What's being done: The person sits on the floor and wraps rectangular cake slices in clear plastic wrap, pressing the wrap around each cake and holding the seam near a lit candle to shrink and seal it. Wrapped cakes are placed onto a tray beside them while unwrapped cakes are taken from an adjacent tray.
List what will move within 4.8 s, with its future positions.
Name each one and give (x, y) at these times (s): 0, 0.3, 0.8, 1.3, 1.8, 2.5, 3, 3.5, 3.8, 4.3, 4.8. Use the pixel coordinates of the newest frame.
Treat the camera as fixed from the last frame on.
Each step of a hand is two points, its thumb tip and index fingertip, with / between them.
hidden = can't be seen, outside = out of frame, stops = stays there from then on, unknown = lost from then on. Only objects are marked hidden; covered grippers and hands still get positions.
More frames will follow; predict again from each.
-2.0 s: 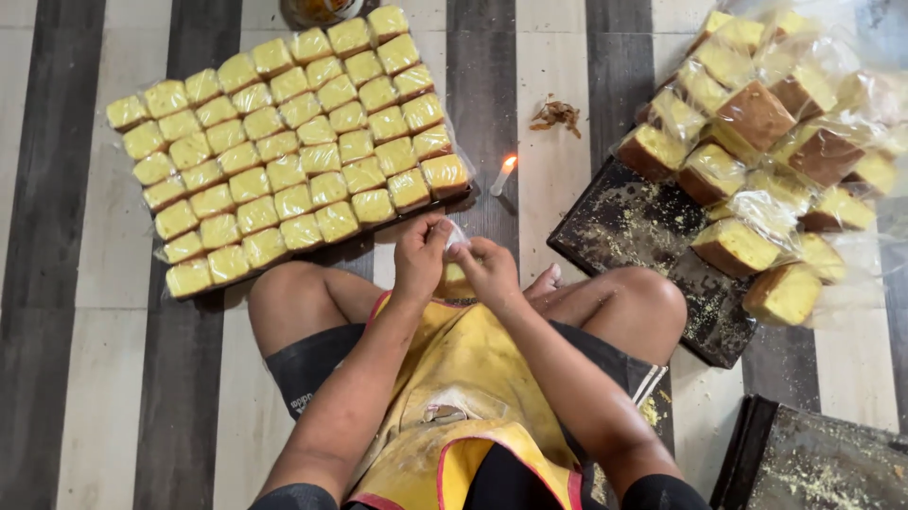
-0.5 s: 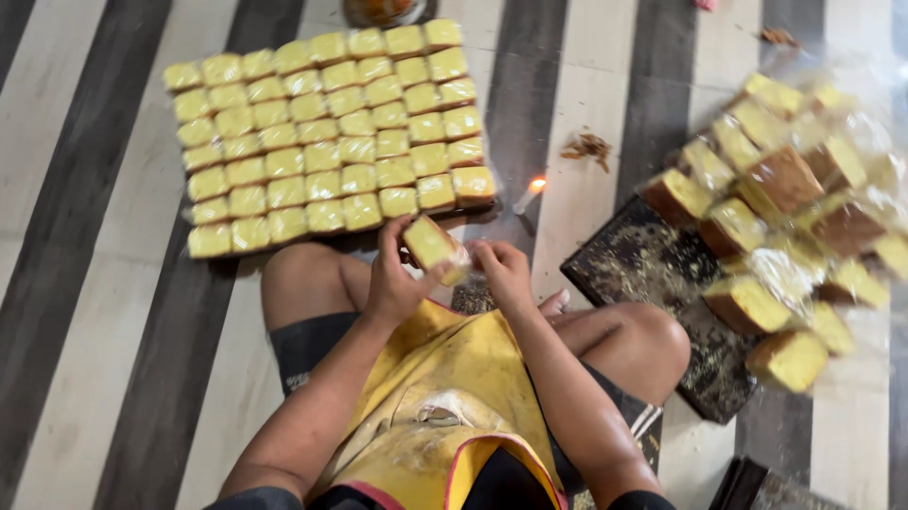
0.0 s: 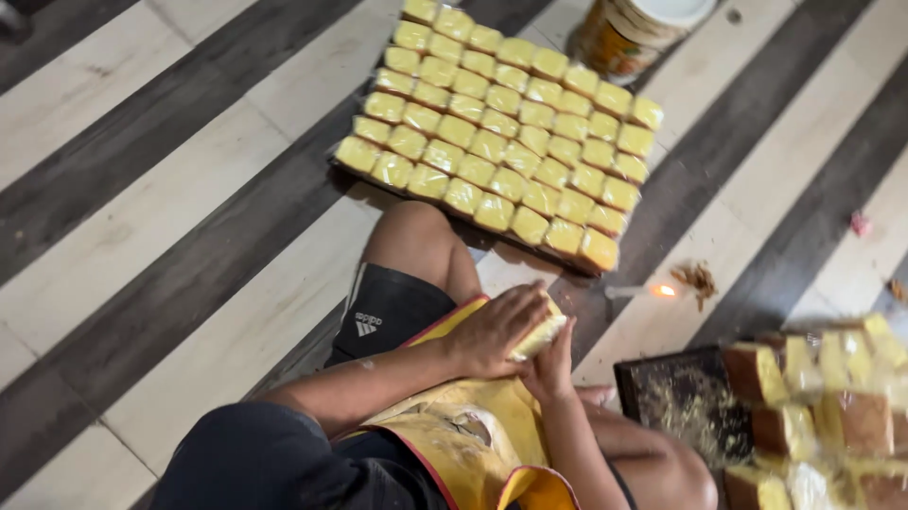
yellow cake slice in clear wrap: (536, 330) (512, 307) (352, 130) (337, 123) (347, 140) hidden hidden (371, 163) stops
yellow cake slice in clear wrap: (752, 373) (752, 373) (752, 373) (752, 373) (752, 373) (752, 373) (752, 373) (784, 398) (609, 388) (527, 358) (514, 361)
left hand: (529, 371)/(549, 301) (503, 342)/(508, 286) (370, 150)/(334, 107) (360, 143)/(334, 116) (371, 149)/(335, 137) (390, 166)/(375, 142) unknown
right hand: (572, 318)/(530, 300) (533, 324)/(495, 315) (471, 338)/(460, 318) (472, 333)/(460, 320) (470, 331)/(459, 319) (465, 333)/(454, 320) (588, 358)/(590, 341) (835, 421)/(845, 426) (659, 399)/(675, 404) (611, 366)/(606, 348) (599, 350)/(582, 327)

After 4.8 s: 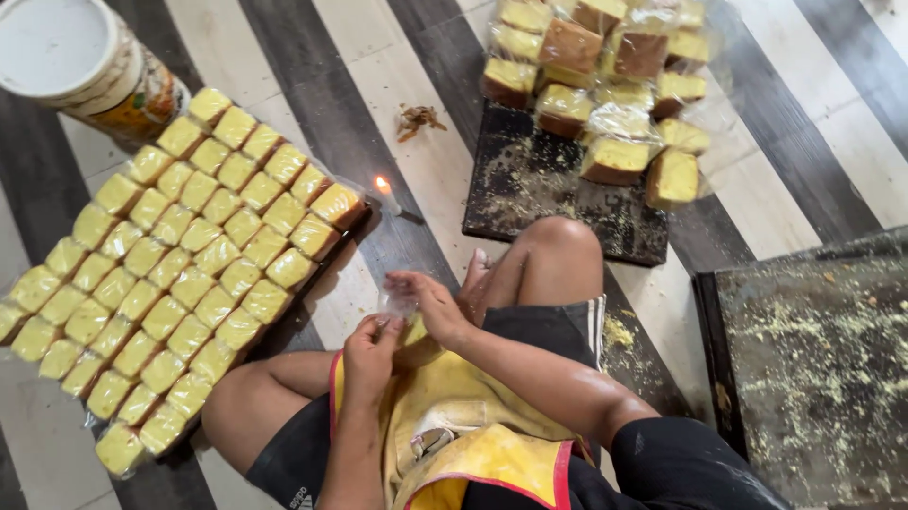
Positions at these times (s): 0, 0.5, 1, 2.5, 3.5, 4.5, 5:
yellow cake slice in clear wrap: (413, 337) (401, 322) (402, 254) (318, 303) (82, 396) (116, 400) hidden
left hand: (398, 322)/(398, 321) (376, 269)/(377, 263) (386, 214)/(386, 218) (365, 333)/(294, 305) (102, 391)/(43, 402) (195, 369)/(139, 374) unknown
right hand: (414, 278)/(391, 279) (390, 289)/(398, 290) (395, 210)/(391, 224) (374, 305)/(355, 290) (360, 372)/(343, 361) (398, 294)/(389, 278) outside

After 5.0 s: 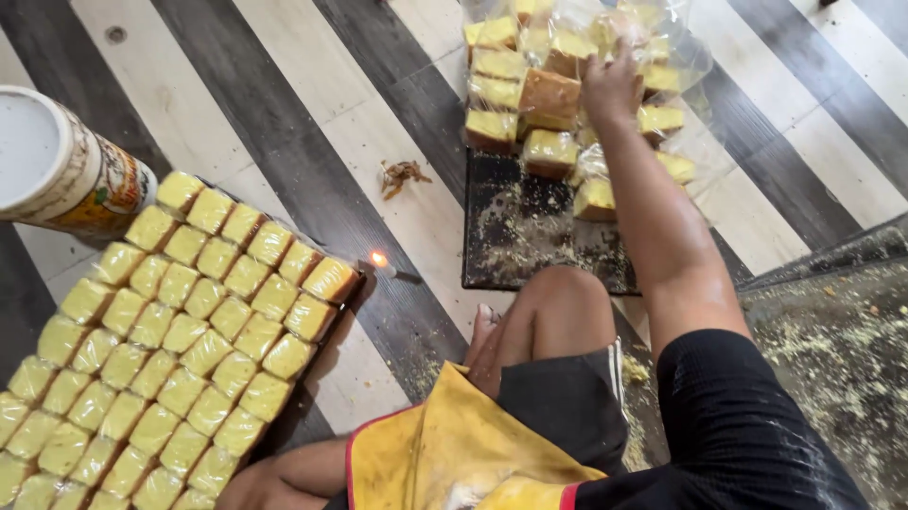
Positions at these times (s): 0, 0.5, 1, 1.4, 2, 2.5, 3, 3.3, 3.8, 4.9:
yellow cake slice in clear wrap: (549, 98) (549, 98) (549, 98) (537, 126) (450, 482) (379, 441) (389, 457) (369, 453) (374, 359) hidden
right hand: (587, 59)/(617, 36) (579, 79)/(580, 78) (590, 105)/(599, 75) (546, 119)/(551, 122) (408, 462)/(398, 451) (376, 401)/(357, 415) (378, 396)/(366, 388) (360, 426)/(368, 418) (362, 328)/(359, 337) (363, 355)/(354, 337)

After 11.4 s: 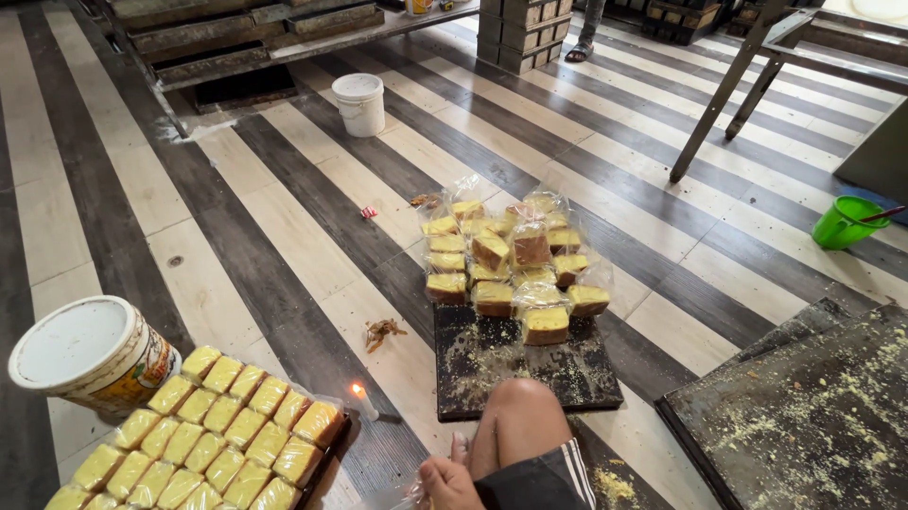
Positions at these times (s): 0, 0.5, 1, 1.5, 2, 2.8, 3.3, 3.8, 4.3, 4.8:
yellow cake slice in clear wrap: hidden outside outside outside (367, 487) outside outside outside outside outside

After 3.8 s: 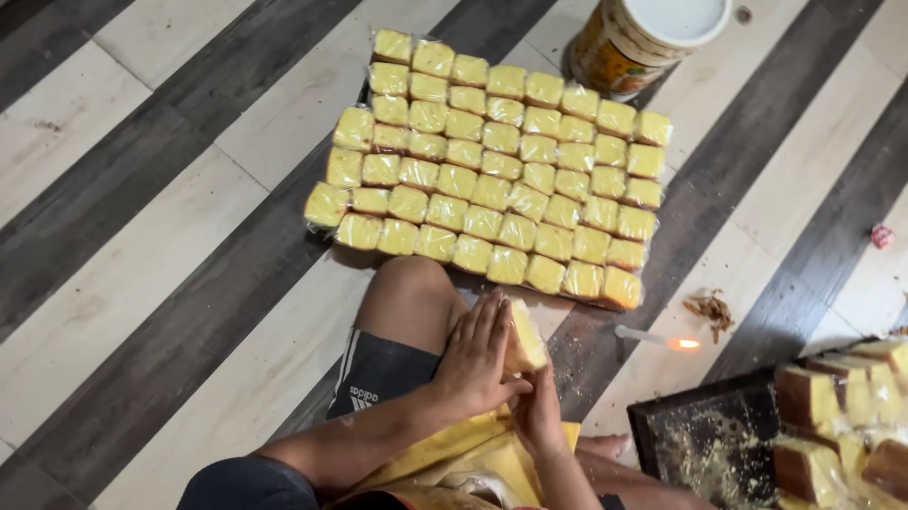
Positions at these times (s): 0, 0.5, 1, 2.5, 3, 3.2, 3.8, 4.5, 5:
yellow cake slice in clear wrap: (522, 337) (462, 251) (336, 82) (384, 107) stops
yellow cake slice in clear wrap: outside outside outside outside outside outside outside outside (569, 409)
left hand: (527, 386)/(505, 300) (447, 260)/(435, 224) (353, 98)/(310, 54) (412, 110)/(365, 82) (417, 145)/(392, 105) (422, 175)/(406, 137) (484, 273)/(487, 253) (574, 427)/(588, 399) (550, 404)/(555, 362)
right hand: (548, 366)/(527, 346) (499, 352)/(478, 296) (426, 351)/(423, 342) (433, 361)/(429, 354) (430, 349)/(427, 341) (430, 343)/(428, 335) outside (873, 474)/(878, 471) (684, 429)/(710, 413)

